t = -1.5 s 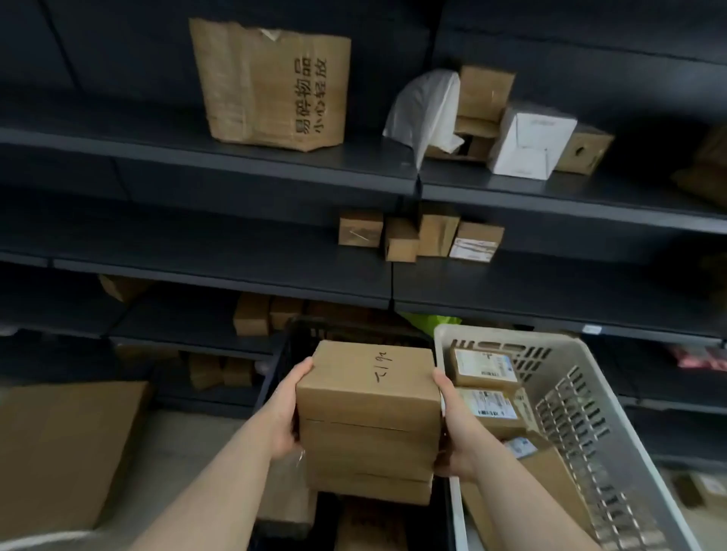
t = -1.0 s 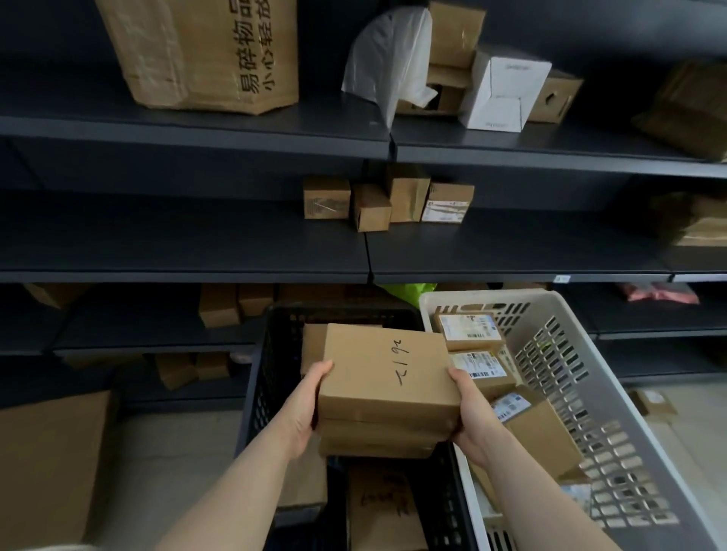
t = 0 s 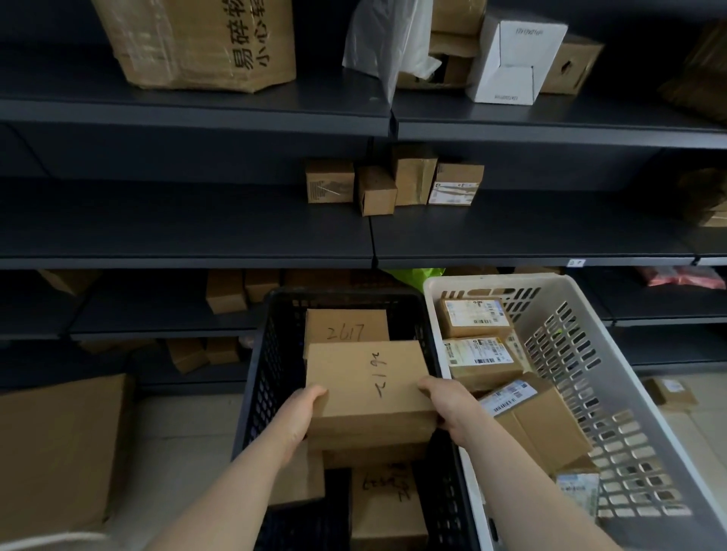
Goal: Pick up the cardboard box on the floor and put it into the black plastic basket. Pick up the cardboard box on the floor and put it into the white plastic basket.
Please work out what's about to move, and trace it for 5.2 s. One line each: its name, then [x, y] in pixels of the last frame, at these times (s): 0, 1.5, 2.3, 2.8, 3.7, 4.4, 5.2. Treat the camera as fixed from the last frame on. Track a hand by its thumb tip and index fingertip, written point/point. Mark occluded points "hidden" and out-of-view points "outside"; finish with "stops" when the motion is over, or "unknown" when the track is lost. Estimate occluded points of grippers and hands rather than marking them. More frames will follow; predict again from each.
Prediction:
cardboard box stack marked 2612: [369, 395] [348, 368] stops
small flat cardboard box with white label: hidden [577, 507] [577, 507] [577, 507] [589, 505] [657, 488] [657, 488]
left hand: [323, 383]/[324, 392] [692, 469]/[703, 490] outside outside [567, 484]/[561, 491] [630, 463]/[615, 450] [656, 448]/[648, 456]
right hand: [419, 379]/[416, 390] outside outside outside [614, 513]/[616, 510] [684, 510]/[681, 506] [708, 499]/[701, 492]

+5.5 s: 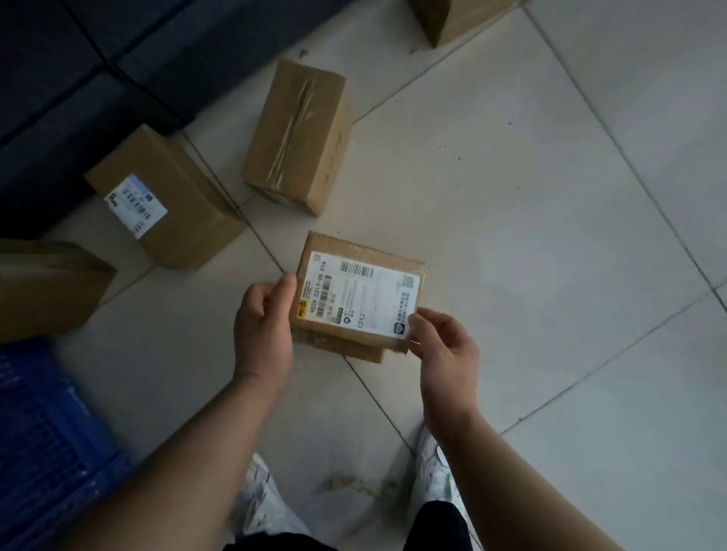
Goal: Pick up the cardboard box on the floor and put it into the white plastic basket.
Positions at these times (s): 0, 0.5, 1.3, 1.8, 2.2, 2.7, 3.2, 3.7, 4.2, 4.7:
small flat cardboard box with white label: [341, 347] [338, 363] hidden hidden hidden hidden hidden hidden hidden hidden
left hand: [293, 270]/[295, 294] [308, 312]/[319, 319] unknown
right hand: [412, 320]/[407, 315] [377, 322]/[360, 326] unknown

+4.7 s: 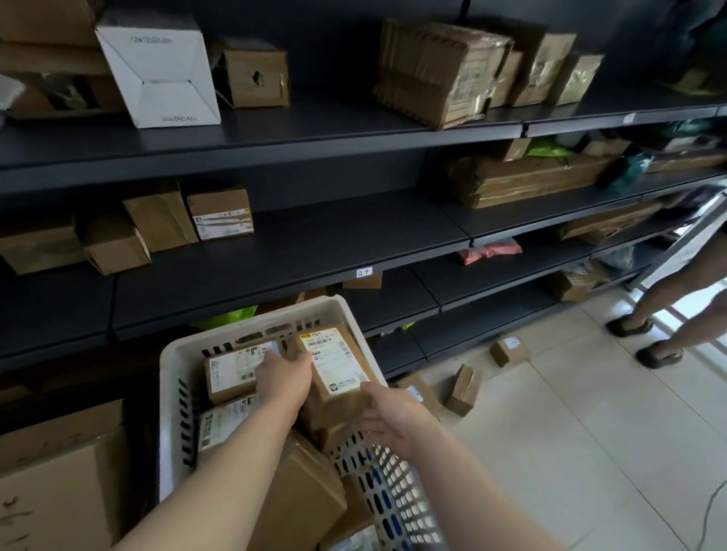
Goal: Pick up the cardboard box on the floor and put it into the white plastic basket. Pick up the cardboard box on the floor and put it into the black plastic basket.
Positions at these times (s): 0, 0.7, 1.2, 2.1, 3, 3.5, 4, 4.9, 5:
small flat cardboard box with white label: [332, 433] [442, 466] hidden hidden hidden hidden hidden hidden hidden
cardboard box marked 2613: [373, 412] [373, 412] [373, 412] [373, 412] [399, 413] [409, 411] stops
left hand: [309, 349]/[274, 350] [554, 390]/[571, 406] [515, 366]/[523, 379] [378, 409]/[374, 418] [373, 416]/[374, 419] [391, 393]/[394, 392] [406, 382]/[411, 386] [412, 397]/[410, 400] [413, 396]/[411, 400]
right hand: [361, 386]/[362, 399] [624, 405]/[605, 415] [577, 353]/[569, 365] [415, 385]/[413, 388] [396, 397]/[394, 403] [418, 377]/[416, 383] [429, 366]/[430, 373] [433, 380]/[436, 391] [432, 377]/[434, 388]

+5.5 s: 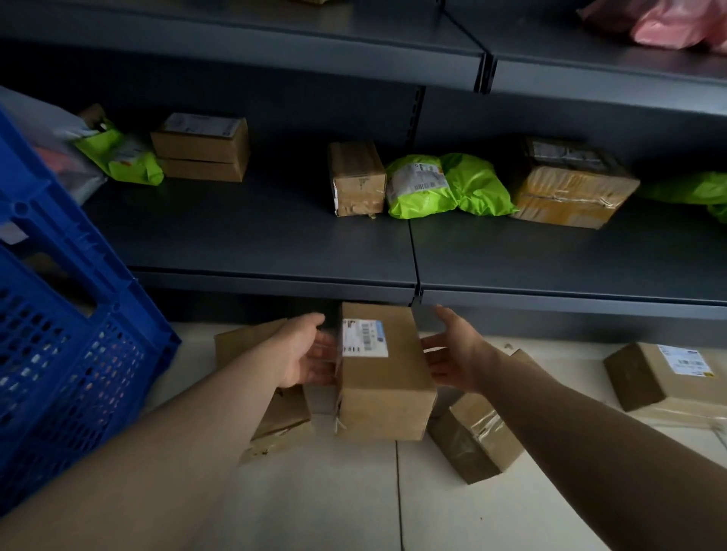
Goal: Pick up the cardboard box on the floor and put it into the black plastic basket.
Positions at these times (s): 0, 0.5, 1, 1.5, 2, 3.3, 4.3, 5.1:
cardboard box marked 2613: [267, 392] [267, 392] [246, 386] [380, 366] [343, 356] hidden hidden hidden
cardboard box with blue and white label: [383, 370] [374, 396] [374, 396] [374, 396] [349, 438] hidden hidden hidden
left hand: [325, 316]/[345, 346] [226, 324]/[229, 339] [215, 331]/[225, 356] [338, 311]/[339, 333] [334, 338]/[339, 359] unknown
right hand: [432, 309]/[412, 351] [358, 323]/[345, 328] [303, 337]/[287, 351] [413, 319]/[407, 330] [367, 335]/[362, 352] unknown

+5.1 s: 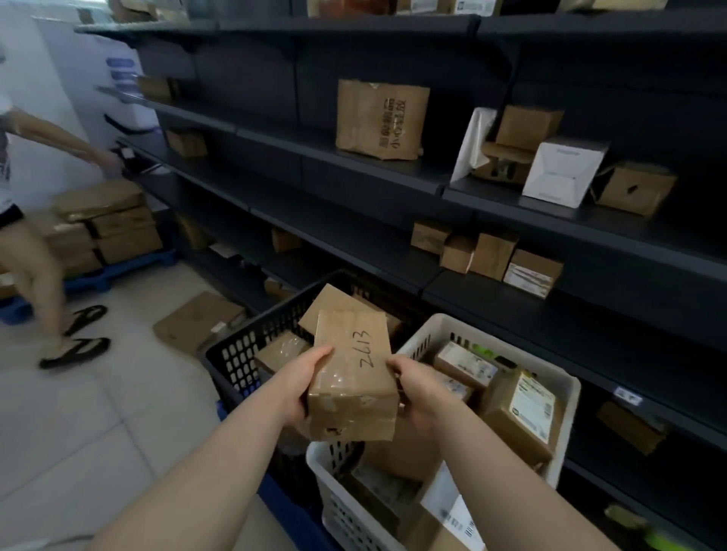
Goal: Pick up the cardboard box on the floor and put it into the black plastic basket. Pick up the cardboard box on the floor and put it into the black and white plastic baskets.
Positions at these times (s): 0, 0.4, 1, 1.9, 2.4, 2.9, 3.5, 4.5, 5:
cardboard box marked 2613: [353, 373] [305, 366] [300, 384] hidden hidden hidden hidden hidden hidden
left hand: [338, 343]/[346, 365] [287, 342]/[293, 356] [295, 349]/[302, 356] outside outside outside outside outside outside
right hand: [386, 359]/[379, 367] [334, 361]/[323, 362] [335, 379]/[334, 382] outside outside outside outside outside outside

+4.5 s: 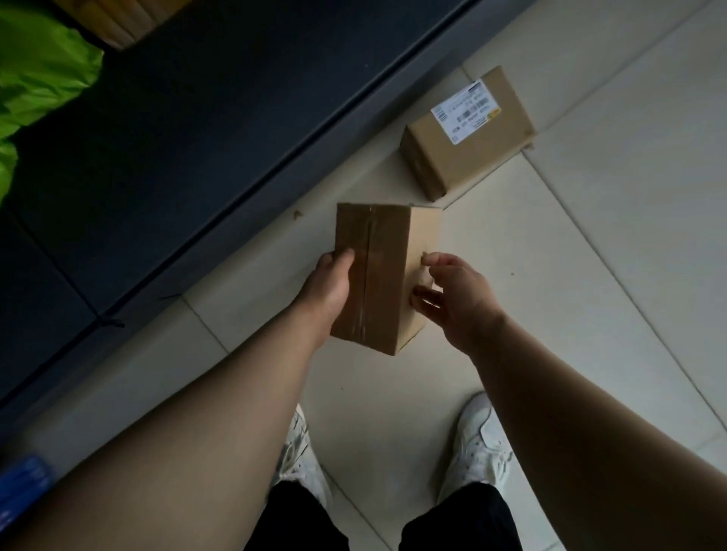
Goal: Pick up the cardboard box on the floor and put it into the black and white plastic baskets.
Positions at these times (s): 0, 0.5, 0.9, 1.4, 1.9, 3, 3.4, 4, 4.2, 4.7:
cardboard box marked 2614: [384, 276] [393, 252] [393, 252] [393, 252] [393, 252] [381, 303] hidden hidden hidden hidden
small taped cardboard box with two labels: [468, 132] [468, 132] [463, 135] [503, 186] [475, 219] [494, 233] outside hidden hidden hidden
left hand: [346, 245]/[345, 252] [348, 192]/[324, 170] [444, 162]/[445, 153] [468, 152]/[479, 175] [461, 198]/[455, 187] [371, 264]/[355, 264] unknown
right hand: [434, 278]/[420, 268] [490, 226]/[484, 199] [516, 142]/[507, 133] [608, 190]/[593, 201] [552, 239]/[529, 243] [512, 260]/[517, 244] unknown

